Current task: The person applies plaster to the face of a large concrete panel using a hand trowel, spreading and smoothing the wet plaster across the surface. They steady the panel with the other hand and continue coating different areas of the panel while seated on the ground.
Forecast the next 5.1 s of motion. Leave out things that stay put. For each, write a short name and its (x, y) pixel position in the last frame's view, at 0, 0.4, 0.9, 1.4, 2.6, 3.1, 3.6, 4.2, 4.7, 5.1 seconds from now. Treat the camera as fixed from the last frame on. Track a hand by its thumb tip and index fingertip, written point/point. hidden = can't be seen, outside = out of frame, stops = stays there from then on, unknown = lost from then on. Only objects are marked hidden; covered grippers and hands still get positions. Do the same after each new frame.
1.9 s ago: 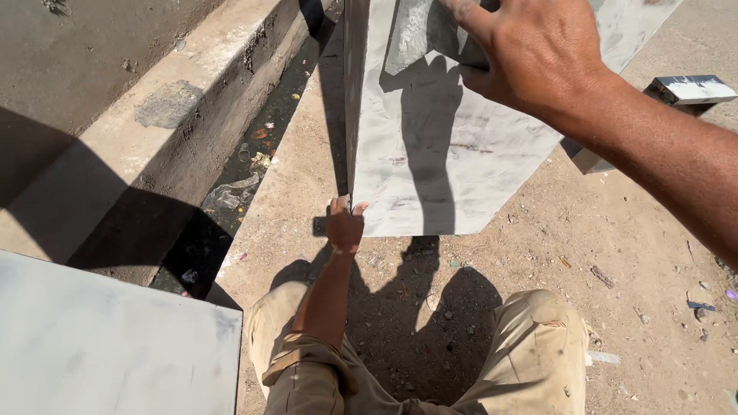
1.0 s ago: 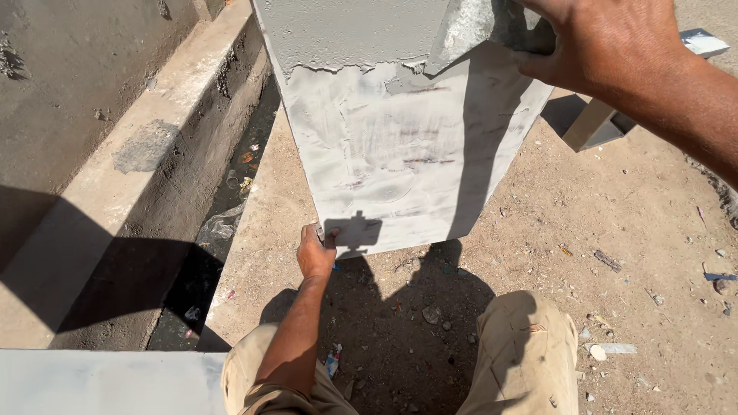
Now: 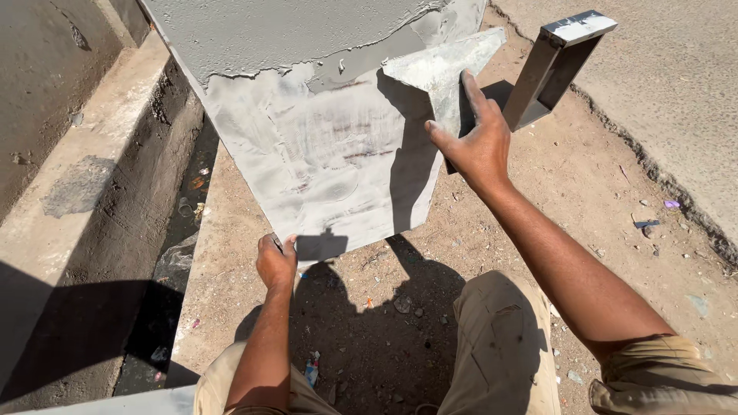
metal plastering trowel: (445, 83) (364, 197) (335, 8) outside (500, 54) (295, 80) (360, 82) (415, 84) (471, 61) (445, 105)
left hand: (297, 225)/(272, 228) (296, 227)/(269, 227) (289, 221)/(260, 218) (291, 221)/(263, 219) (299, 228)/(275, 227) (290, 223)/(258, 217) (292, 220)/(266, 220) (299, 229)/(277, 231) (299, 231)/(279, 234) (298, 232)/(279, 236)
right hand: (429, 131)/(468, 75) (383, 196)/(391, 189) (382, 84)/outside (288, 38)/outside (512, 114)/(517, 48) (351, 110)/(311, 52) unknown

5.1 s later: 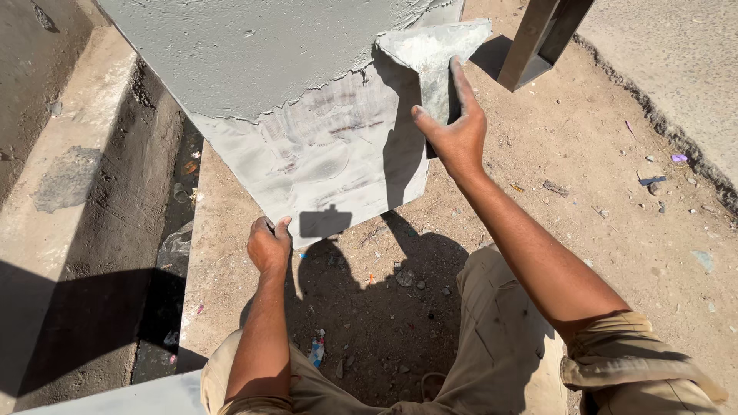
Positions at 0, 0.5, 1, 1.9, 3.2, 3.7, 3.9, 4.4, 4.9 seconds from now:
metal plastering trowel: (435, 63) (275, 25) (359, 20) (468, 14) (223, 104) (346, 89) (415, 57) (461, 75) (425, 137)
left hand: (290, 212)/(271, 217) (282, 206)/(259, 204) (282, 208)/(264, 210) (291, 213)/(267, 213) (284, 205)/(256, 205) (279, 212)/(266, 209) (290, 210)/(270, 212) (292, 212)/(274, 224) (288, 214)/(273, 215)
right hand: (415, 116)/(455, 66) (325, 112)/(327, 21) unknown

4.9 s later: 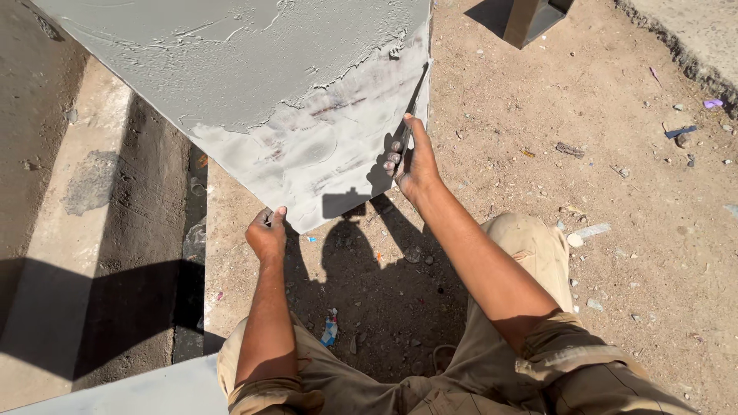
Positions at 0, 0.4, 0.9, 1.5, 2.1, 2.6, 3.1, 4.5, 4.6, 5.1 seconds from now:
metal plastering trowel: (412, 110) outside (223, 64) (171, 146) (318, 122) (434, 76) (429, 116) (270, 142) (260, 93) (231, 126)
left hand: (286, 200)/(272, 202) (286, 204)/(272, 198) (277, 199)/(264, 196) (271, 199)/(265, 198) (277, 200)/(268, 197) (280, 204)/(273, 204) (282, 204)/(275, 203) (272, 197)/(266, 207) stops
right hand: (407, 111)/(401, 132) outside (193, 57)/(216, 79) (137, 181)/(199, 149) (338, 165)/(330, 108) (432, 105)/(443, 44) (414, 124)/(431, 118) (274, 195)/(289, 129) (266, 157)/(280, 74) (237, 182)/(256, 104)

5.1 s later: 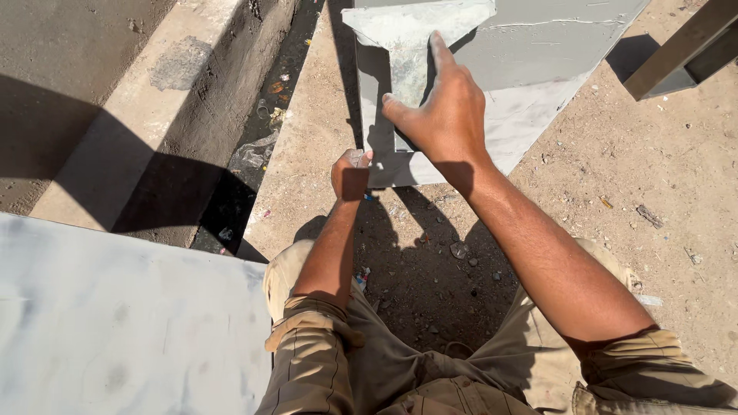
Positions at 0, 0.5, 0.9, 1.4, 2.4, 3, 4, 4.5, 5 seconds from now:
metal plastering trowel: (412, 48) (459, 14) outside (538, 124) (423, 59) (408, 143) (573, 119) (500, 177) (454, 138)
left hand: (377, 142)/(366, 145) (378, 144)/(368, 147) (379, 142)/(366, 152) (381, 146)/(370, 148) (379, 144)/(378, 148) (374, 141)/(376, 155) (377, 149)/(369, 153) (374, 157)/(372, 157) (291, 242)/(282, 237)
right hand: (387, 105)/(444, 38) (432, 70)/outside (388, 43)/outside (535, 123)/(521, 131) (417, 66)/(406, 73) (383, 170)/(430, 140) (549, 138)/(594, 97) (491, 172)/(507, 181) (435, 137)/(472, 128)

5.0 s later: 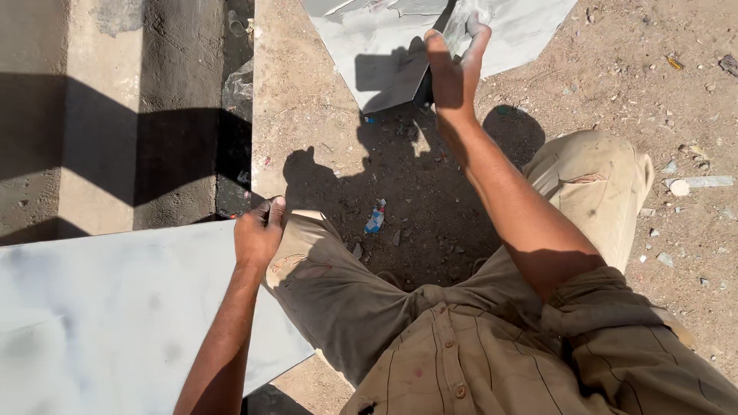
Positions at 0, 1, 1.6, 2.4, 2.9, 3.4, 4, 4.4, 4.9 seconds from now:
metal plastering trowel: (452, 29) (416, 102) (571, 29) (314, 97) (545, 27) (516, 59) (400, 63) (346, 82) (349, 118)
left hand: (285, 201)/(275, 195) (275, 197)/(266, 208) (279, 190)/(274, 204) (277, 187)/(270, 199) (282, 185)/(278, 200) (280, 189)/(279, 203) (281, 193)/(275, 207) (279, 196)/(274, 210) (287, 191)/(279, 207)
right hand: (425, 35)/(477, 7) (393, 111)/(423, 111) outside (302, 115)/(328, 93) outside (539, 8)/(542, 12) (364, 60)/(415, 56) (304, 73)/(372, 69) (315, 132)/(357, 118)

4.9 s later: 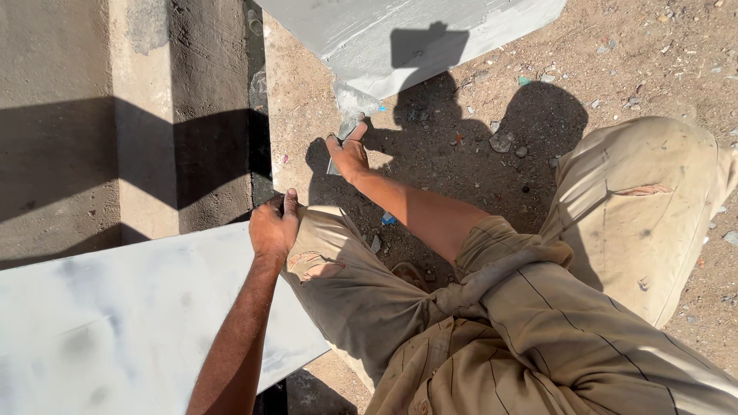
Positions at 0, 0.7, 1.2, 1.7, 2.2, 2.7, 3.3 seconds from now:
metal plastering trowel: (349, 110) (492, 79) outside (368, 53) (348, 110) (549, 18) (507, 31)
left hand: (293, 190)/(289, 205) (302, 176)/(295, 190) (299, 179)/(297, 198) (290, 182)/(288, 193) (287, 187)/(288, 208) (290, 182)/(292, 200) (284, 195)/(291, 209)
right hand: (315, 128)/(358, 108) (472, 92)/(507, 63) outside (345, 75)/(369, 58) (332, 124)/(358, 101) outside (481, 21)/(500, 6)

